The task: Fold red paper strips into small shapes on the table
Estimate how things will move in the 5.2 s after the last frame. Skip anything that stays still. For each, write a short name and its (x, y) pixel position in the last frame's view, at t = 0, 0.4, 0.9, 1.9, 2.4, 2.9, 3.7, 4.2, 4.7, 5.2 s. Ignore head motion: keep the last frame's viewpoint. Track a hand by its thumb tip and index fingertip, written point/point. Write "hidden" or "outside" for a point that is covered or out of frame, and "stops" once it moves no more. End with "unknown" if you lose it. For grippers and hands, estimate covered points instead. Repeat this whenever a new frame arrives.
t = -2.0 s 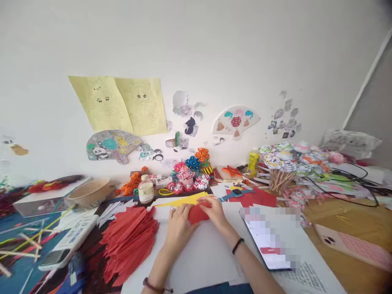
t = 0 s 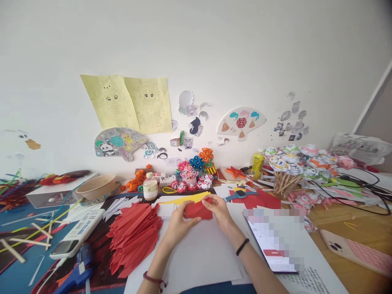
red paper piece: (198, 211) (195, 210) (190, 212) (189, 216) (189, 217) (190, 217) (191, 218) (191, 216) (191, 217) (194, 214)
left hand: (199, 216)/(195, 204) (192, 204)/(191, 204) (190, 204)/(192, 203) (193, 207)/(192, 209) (193, 207)/(192, 209) (194, 207)/(193, 210) (187, 204)/(191, 207) (188, 206)/(191, 210) (190, 207)/(190, 212) (193, 207)/(192, 217)
right hand: (204, 201)/(204, 200) (199, 206)/(197, 199) (192, 216)/(191, 216) (190, 217)/(189, 217) (190, 217)/(190, 219) (191, 217)/(191, 221) (192, 221)/(192, 223) (192, 218)/(191, 219) (192, 216)/(191, 220) (195, 212)/(194, 215)

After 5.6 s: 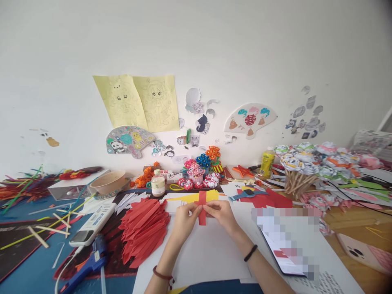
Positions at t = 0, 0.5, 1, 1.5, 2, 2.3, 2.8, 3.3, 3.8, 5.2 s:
red paper piece: (203, 208) (206, 205) (207, 205) (206, 212) (207, 211) (207, 208) (203, 212) (197, 207) (200, 212) (203, 217)
left hand: (202, 207)/(201, 217) (204, 209)/(202, 222) (201, 206)/(202, 215) (203, 209)/(204, 216) (200, 213)/(201, 219) (195, 208)/(197, 214) (196, 201)/(195, 211) (178, 194)/(181, 202) (192, 201)/(191, 211) (197, 204)/(199, 202)
right hand: (205, 206)/(203, 207) (208, 202)/(207, 203) (209, 200)/(208, 203) (205, 206)/(211, 211) (210, 200)/(214, 206) (220, 193)/(223, 201) (204, 208)/(203, 213) (205, 211)/(208, 219) (197, 216)/(196, 210) (201, 207)/(197, 203)

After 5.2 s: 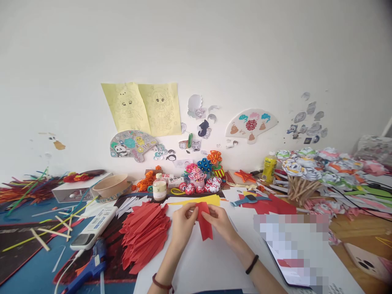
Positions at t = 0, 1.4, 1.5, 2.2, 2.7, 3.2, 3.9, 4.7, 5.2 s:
red paper piece: (205, 221) (206, 221) (206, 220) (209, 221) (210, 222) (209, 223) (208, 222) (209, 222) (206, 210)
left hand: (199, 208)/(200, 207) (200, 206)/(200, 211) (199, 205)/(200, 210) (202, 206)/(203, 208) (201, 206)/(203, 210) (201, 208)/(202, 210) (199, 206)/(201, 209) (202, 210)/(201, 221) (197, 203)/(196, 206)
right hand: (203, 212)/(199, 207) (203, 212)/(199, 212) (202, 213)/(199, 214) (205, 210)/(207, 219) (206, 211)/(209, 221) (205, 213)/(215, 222) (204, 211)/(205, 220) (206, 210)/(203, 219) (208, 207)/(210, 200)

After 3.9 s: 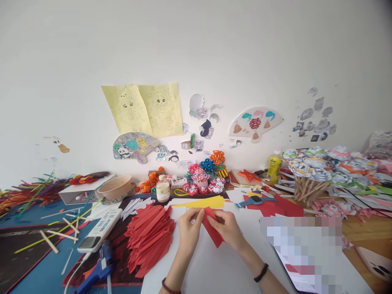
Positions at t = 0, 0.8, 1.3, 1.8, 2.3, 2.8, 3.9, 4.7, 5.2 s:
red paper piece: (213, 227) (214, 227) (210, 214) (216, 209) (216, 207) (214, 207) (210, 204) (215, 207) (216, 207)
left hand: (203, 210)/(205, 213) (206, 215)/(206, 226) (201, 208)/(199, 210) (211, 214)/(206, 222) (214, 215)/(212, 219) (206, 218)/(209, 208) (204, 212)/(206, 215) (204, 211)/(201, 208) (205, 213)/(202, 209)
right hand: (208, 216)/(209, 224) (210, 215)/(208, 224) (212, 211)/(214, 203) (214, 211)/(218, 220) (214, 212)/(220, 222) (216, 209)/(220, 219) (210, 214)/(210, 219) (207, 218)/(205, 219) (208, 218)/(206, 222)

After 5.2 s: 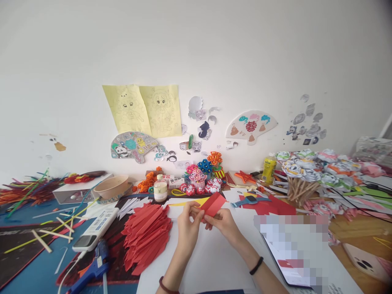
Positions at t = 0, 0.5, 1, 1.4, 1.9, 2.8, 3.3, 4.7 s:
red paper piece: (213, 205) (214, 206) (213, 207) (213, 207) (214, 204) (212, 204) (211, 206) (207, 222)
left hand: (203, 210)/(199, 207) (204, 212)/(201, 208) (205, 214)/(203, 208) (205, 212)/(206, 220) (209, 215)/(210, 225) (207, 213)/(208, 223) (204, 211)/(204, 222) (200, 208)/(201, 212)
right hand: (205, 215)/(203, 220) (207, 217)/(205, 220) (208, 218)/(206, 222) (209, 218)/(208, 223) (210, 214)/(211, 221) (210, 211)/(209, 219) (209, 214)/(208, 220) (204, 217)/(202, 216)

